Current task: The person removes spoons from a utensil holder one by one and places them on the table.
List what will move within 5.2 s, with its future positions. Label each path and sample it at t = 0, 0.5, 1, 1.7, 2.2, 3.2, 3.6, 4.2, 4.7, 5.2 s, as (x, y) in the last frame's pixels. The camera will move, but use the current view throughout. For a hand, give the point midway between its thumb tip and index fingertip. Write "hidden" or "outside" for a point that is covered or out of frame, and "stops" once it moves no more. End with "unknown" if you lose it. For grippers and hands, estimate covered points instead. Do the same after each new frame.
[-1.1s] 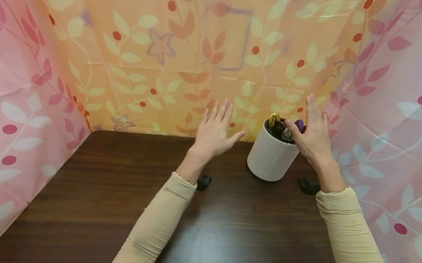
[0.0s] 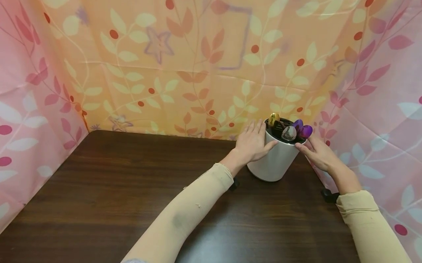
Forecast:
white cylindrical utensil holder: (274, 156) (269, 154) (251, 155) (221, 155) (209, 157) stops
silver spoon with dark handle: (289, 133) (289, 133) (289, 133) (289, 133) (289, 133) (289, 133) (289, 133) (210, 133) (210, 127) (210, 120)
left hand: (270, 131) (265, 130) (245, 129) (211, 131) (196, 132) (197, 129) (203, 130) (205, 128) (205, 121) (204, 112)
right hand: (299, 135) (293, 139) (273, 135) (240, 135) (227, 135) stops

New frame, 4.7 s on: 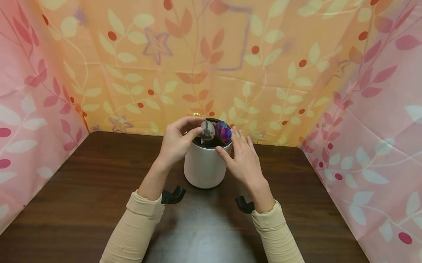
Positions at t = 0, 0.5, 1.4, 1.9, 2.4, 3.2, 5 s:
silver spoon with dark handle: (208, 131) (212, 127) (191, 114) (174, 105) (155, 128) (117, 158) (87, 168)
left hand: (203, 125) (201, 115) (175, 83) (142, 71) (130, 92) (113, 128) (89, 148)

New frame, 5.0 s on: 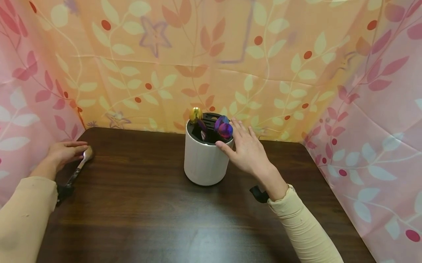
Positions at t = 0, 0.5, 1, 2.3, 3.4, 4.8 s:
silver spoon with dark handle: (80, 167) (75, 172) (71, 176) stops
gold long-handled spoon: (195, 114) (195, 114) (195, 114) (195, 114) (197, 115) (189, 108)

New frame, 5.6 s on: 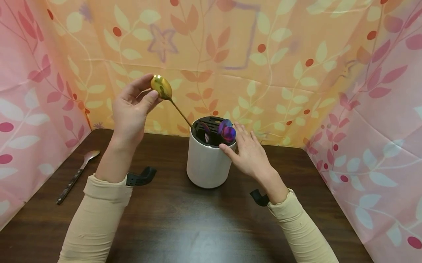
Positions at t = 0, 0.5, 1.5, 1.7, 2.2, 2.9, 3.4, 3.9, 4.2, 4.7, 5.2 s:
gold long-handled spoon: (170, 99) (149, 105) (131, 151) (126, 159) (108, 168) (94, 174) (95, 174) (96, 175) stops
left hand: (154, 82) (126, 86) (127, 128) (125, 133) (114, 142) (100, 148) (100, 149) (101, 150) stops

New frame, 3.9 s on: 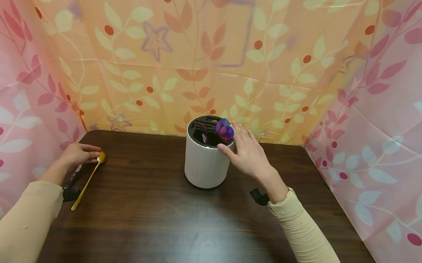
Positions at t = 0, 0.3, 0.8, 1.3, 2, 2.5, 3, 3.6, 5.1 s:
left hand: (96, 152) (95, 154) (96, 156) (96, 155) (116, 134) (146, 129) (187, 131) (218, 126) (223, 127)

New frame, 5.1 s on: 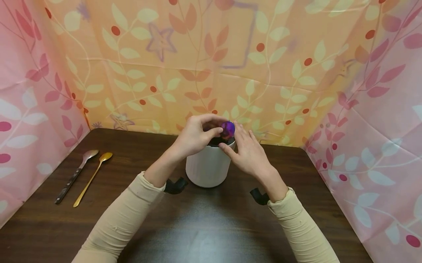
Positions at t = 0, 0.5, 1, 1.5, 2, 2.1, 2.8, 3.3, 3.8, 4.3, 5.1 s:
iridescent purple-blue spoon: (228, 130) (220, 121) (205, 109) (185, 110) (166, 111) (162, 113) (147, 140) (135, 157) (119, 169) (110, 173) (108, 174)
left hand: (225, 126) (216, 115) (197, 103) (165, 95) (136, 96) (131, 96) (123, 121) (123, 132) (120, 140) (118, 145) (114, 149)

